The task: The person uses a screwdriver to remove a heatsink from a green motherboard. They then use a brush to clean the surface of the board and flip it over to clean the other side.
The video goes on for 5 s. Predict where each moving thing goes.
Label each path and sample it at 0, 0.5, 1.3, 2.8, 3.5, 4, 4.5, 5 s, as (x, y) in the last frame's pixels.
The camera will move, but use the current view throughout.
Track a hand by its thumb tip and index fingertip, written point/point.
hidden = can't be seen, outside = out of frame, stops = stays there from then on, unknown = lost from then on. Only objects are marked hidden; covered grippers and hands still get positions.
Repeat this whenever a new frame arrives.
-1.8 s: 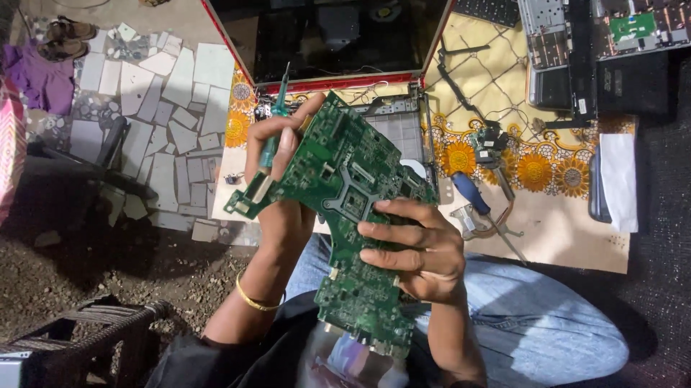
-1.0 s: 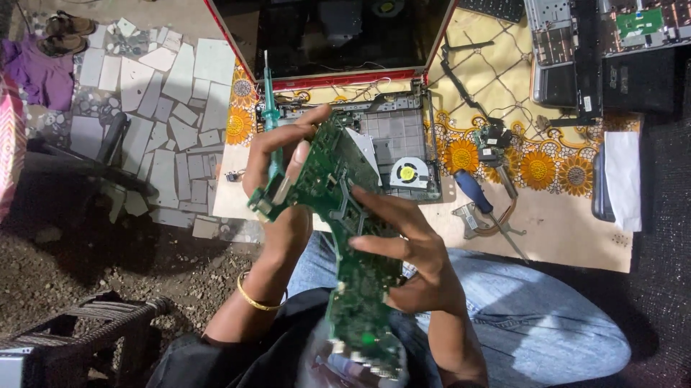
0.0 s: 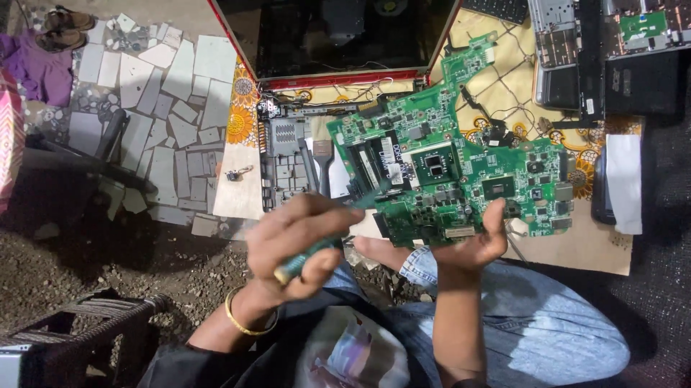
green laptop motherboard: (451, 172) (449, 173) (450, 178) (429, 193) (431, 191) (430, 190) (432, 197) (434, 191)
green-handled screwdriver: (340, 224) (353, 231) (358, 213) (347, 209) (355, 202) stops
left hand: (335, 258)/(349, 218) (356, 241)/(369, 218) (346, 234)/(360, 198) (341, 223)/(338, 217) (341, 217)/(352, 209) (352, 220)/(358, 209) (356, 223)/(372, 216) (355, 214)/(351, 202)
right hand: (491, 220)/(484, 195) (462, 220)/(485, 213) (460, 227)/(475, 234) (448, 249)/(421, 171) (446, 244)/(448, 192) (442, 244)/(443, 197) (459, 249)/(454, 212) (453, 245)/(454, 200)

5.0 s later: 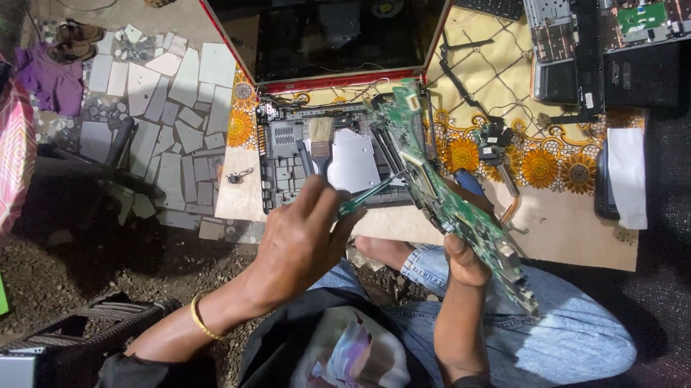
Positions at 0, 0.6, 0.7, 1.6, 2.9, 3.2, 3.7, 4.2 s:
green laptop motherboard: (434, 189) (440, 187) (441, 184) (445, 188) (456, 177) (460, 176) (459, 161) (466, 166)
green-handled screwdriver: (354, 202) (354, 208) (357, 204) (358, 213) (368, 208) (362, 211) (337, 194) (319, 187)
left hand: (355, 213)/(350, 201) (347, 196)/(355, 221) (357, 212)/(359, 207) (360, 222)/(364, 216) (360, 220)/(352, 230) (373, 221)/(354, 231) (350, 212)/(339, 202) (343, 204)/(338, 190)
right hand: (454, 242)/(454, 197) (460, 231)/(462, 185) (461, 228)/(470, 180) (485, 226)/(511, 180) (455, 227)/(491, 222) (488, 221)/(490, 227) (495, 190)/(495, 179) (510, 190)/(497, 167)

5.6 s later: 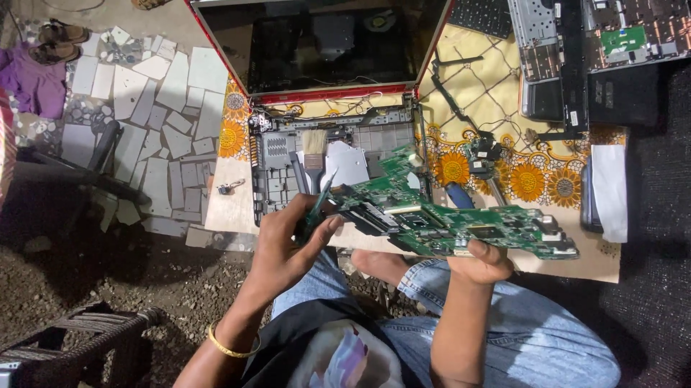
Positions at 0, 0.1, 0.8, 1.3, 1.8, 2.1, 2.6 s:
green laptop motherboard: (434, 223) (434, 222) (422, 201) (599, 193) (565, 190) (551, 187) (537, 183)
green-handled screwdriver: (314, 211) (312, 211) (306, 212) (378, 241) (411, 236) (411, 229) (411, 229)
left hand: (338, 225)/(336, 213) (337, 224)/(335, 213) (327, 218)/(325, 209) (370, 246)/(376, 235) (396, 233)/(404, 233) (379, 238)/(385, 234) (327, 213)/(318, 201)
right hand: (471, 240)/(490, 205) (468, 241)/(490, 199) (478, 226)/(494, 189) (613, 240)/(613, 244) (588, 234)/(588, 239) (578, 228)/(579, 232) (567, 225)/(567, 226)

